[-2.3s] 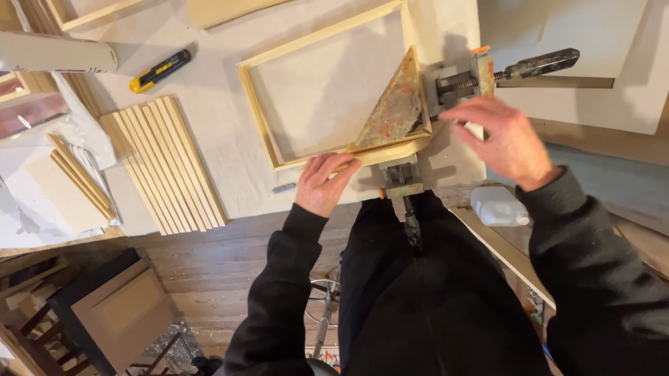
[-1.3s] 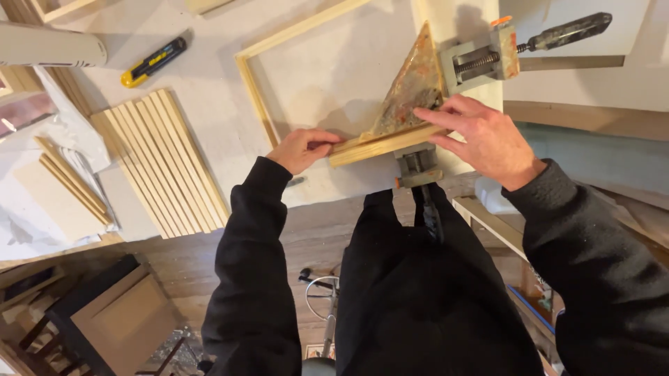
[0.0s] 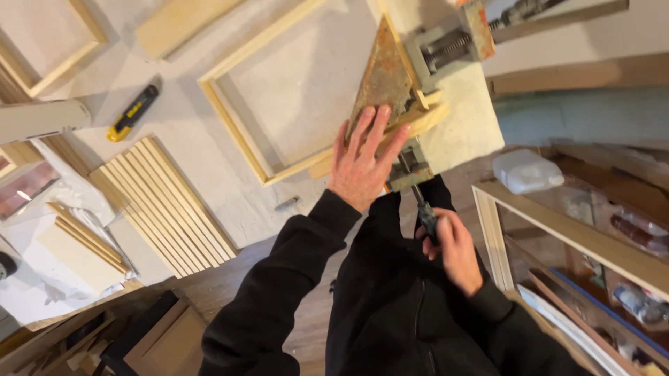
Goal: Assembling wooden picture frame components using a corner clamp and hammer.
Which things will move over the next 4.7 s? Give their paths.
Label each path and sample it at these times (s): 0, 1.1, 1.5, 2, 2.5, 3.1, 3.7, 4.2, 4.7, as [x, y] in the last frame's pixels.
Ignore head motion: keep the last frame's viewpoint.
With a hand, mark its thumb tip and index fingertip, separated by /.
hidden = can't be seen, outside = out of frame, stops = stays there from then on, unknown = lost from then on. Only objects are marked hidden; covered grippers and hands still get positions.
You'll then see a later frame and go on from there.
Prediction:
metal corner clamp with two screw handles: [394, 89] [406, 76] [407, 75] [411, 74] [411, 74] [406, 72] [403, 69] [402, 74] [407, 73]
rectangular wooden picture frame: [308, 89] [308, 89] [308, 89] [308, 89] [323, 85] stops
mitered wooden spacer strip: [418, 123] [423, 114] [428, 113] [352, 158] stops
left hand: [381, 147]/[406, 122] [383, 148]/[408, 119] [386, 151]/[407, 120] [429, 153]/[434, 112] [431, 148]/[433, 106] stops
right hand: [440, 221]/[430, 214] [443, 218]/[424, 215] [440, 212]/[418, 229] outside outside [574, 23]/[558, 11] [582, 19]/outside outside/[576, 30] [580, 1]/[573, 15]

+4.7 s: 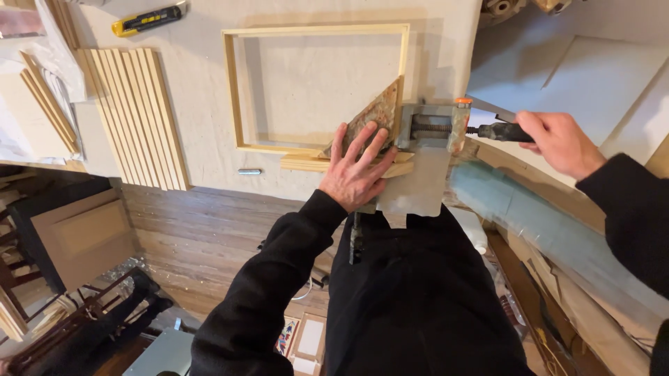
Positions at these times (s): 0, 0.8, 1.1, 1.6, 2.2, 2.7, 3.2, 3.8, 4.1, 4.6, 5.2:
metal corner clamp with two screw handles: [385, 115] [381, 114] [392, 118] [388, 116] [376, 144] stops
mitered wooden spacer strip: [314, 163] [314, 163] [314, 163] [314, 163] [314, 163] [337, 173] [335, 174] [325, 172] [326, 170] [322, 167] [320, 166]
left hand: [381, 182]/[392, 151] [378, 178]/[389, 148] [382, 175]/[396, 147] [384, 179]/[397, 154] [380, 182]/[396, 159] [296, 164]/[306, 156] stops
right hand: [522, 121]/[516, 128] [489, 138]/[507, 141] [473, 170]/[490, 160] [363, 248]/[346, 254] [340, 216]/[403, 209] [340, 197]/[403, 181] [346, 196]/[393, 181] [348, 199]/[386, 181] [346, 200]/[386, 182] [394, 174]/[407, 176] [406, 175]/[411, 176]

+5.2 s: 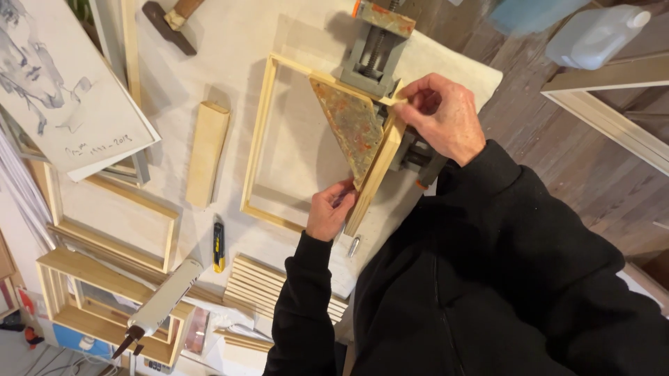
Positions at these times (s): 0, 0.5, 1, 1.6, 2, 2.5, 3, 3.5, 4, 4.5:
metal corner clamp with two screw handles: [359, 123] [359, 123] [359, 123] [359, 123] [359, 123] [354, 130] [363, 121] [338, 89] [338, 82] [332, 76]
rectangular wooden picture frame: [309, 146] [310, 144] [311, 149] [309, 155] [306, 153] [306, 151] [307, 149] [298, 138] stops
left hand: [355, 194]/[357, 179] [353, 194]/[356, 180] [354, 194]/[357, 178] [353, 194]/[355, 180] [352, 194]/[354, 180] [351, 195]/[353, 179] [351, 192]/[353, 177] [399, 128]/[396, 97] [401, 124]/[397, 99] [404, 97]/[403, 96]
right hand: [406, 102]/[412, 94] [418, 124]/[400, 100] [423, 116]/[432, 104] [436, 130]/[449, 98] [499, 188]/[508, 153] [502, 181]/[487, 192] [483, 186]/[484, 168] [461, 181]/[477, 172] stops

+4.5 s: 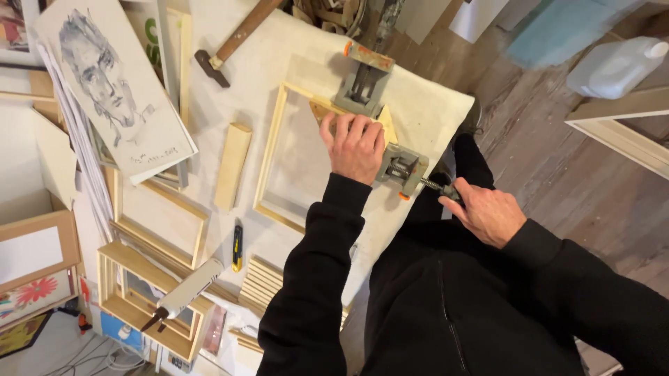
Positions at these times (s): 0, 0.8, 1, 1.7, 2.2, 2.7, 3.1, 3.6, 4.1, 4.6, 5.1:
metal corner clamp with two screw handles: [326, 113] [350, 139] [342, 129] [341, 124] [344, 127] [307, 137] [282, 190] stops
small strip of metal brad nails: [353, 252] [353, 252] [353, 252] [353, 252] [353, 252] [353, 252] [353, 252] [326, 242] [327, 276] [328, 279] [320, 285]
left hand: [380, 129]/[378, 128] [436, 141]/[425, 146] [413, 148]/[399, 143] [380, 158]/[382, 130] [381, 158]/[383, 130] [358, 149]/[342, 130] [346, 237]/[337, 238] [337, 231]/[330, 227] [341, 269]/[344, 260] [338, 276]/[341, 271] [331, 281]/[332, 276]
right hand: [444, 201]/[463, 194] [445, 199]/[465, 191] [447, 200]/[466, 191] [450, 202]/[473, 195] [449, 203]/[466, 205] [431, 213]/[435, 187] [439, 172]/[435, 159] [350, 242]/[336, 233] [337, 272]/[324, 273] [343, 268]/[329, 269] [325, 270]/[324, 264]

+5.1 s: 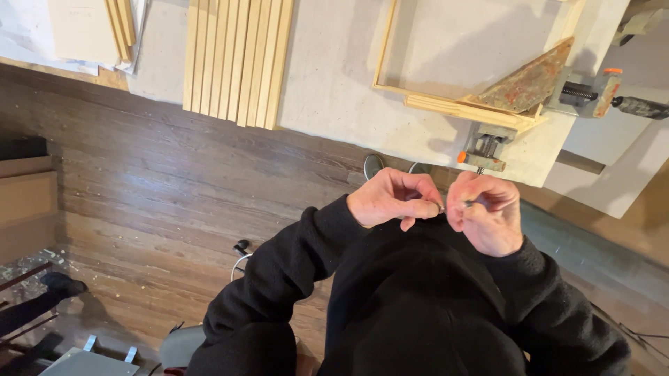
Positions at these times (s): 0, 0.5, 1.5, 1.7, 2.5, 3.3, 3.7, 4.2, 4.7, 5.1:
wooden-handled hammer: hidden hidden hidden hidden [547, 198] [527, 189] [529, 189] [547, 196] [525, 173] [544, 171]
small strip of metal brad nails: [439, 207] [348, 117] [353, 151] stops
single small brad nail: [469, 203] [488, 175] [502, 162] [494, 154] [494, 148] [492, 147] [494, 147] hidden hidden hidden
left hand: [432, 211]/[438, 209] [352, 129]/[354, 121] [500, 170]/[502, 164] [491, 161]/[495, 157] [490, 157]/[493, 154] [488, 158]/[490, 151] [488, 155]/[491, 151] [488, 150]/[484, 130] [486, 144]/[494, 96] [487, 143]/[498, 95]
right hand: [465, 208]/[465, 200] [497, 180]/[489, 182] unknown

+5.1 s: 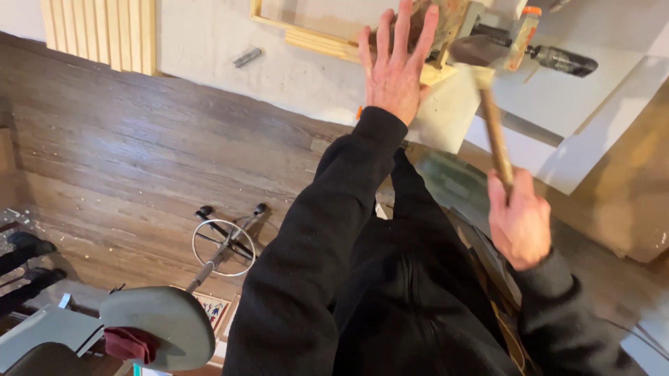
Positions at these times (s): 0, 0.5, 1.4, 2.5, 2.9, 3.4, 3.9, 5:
metal corner clamp with two screw handles: [444, 26] [444, 26] [444, 26] [446, 73] [439, 76] [431, 74] [435, 77] [461, 9]
wooden-handled hammer: [491, 120] [520, 123] [489, 116] outside stops
left hand: [429, 84]/[431, 10] [433, 78]/[430, 9] [425, 87]/[430, 10] [397, 185]/[379, 199] [390, 194]/[379, 207] [376, 204]/[360, 200] [358, 196]/[382, 203] [431, 73]/outside
right hand: [496, 182]/[505, 177] [496, 184]/[505, 184] [496, 174]/[501, 175] [556, 97]/[548, 110] [535, 103]/[556, 106] [558, 95]/[554, 132] [548, 122]/[565, 97] [596, 36]/[598, 25]

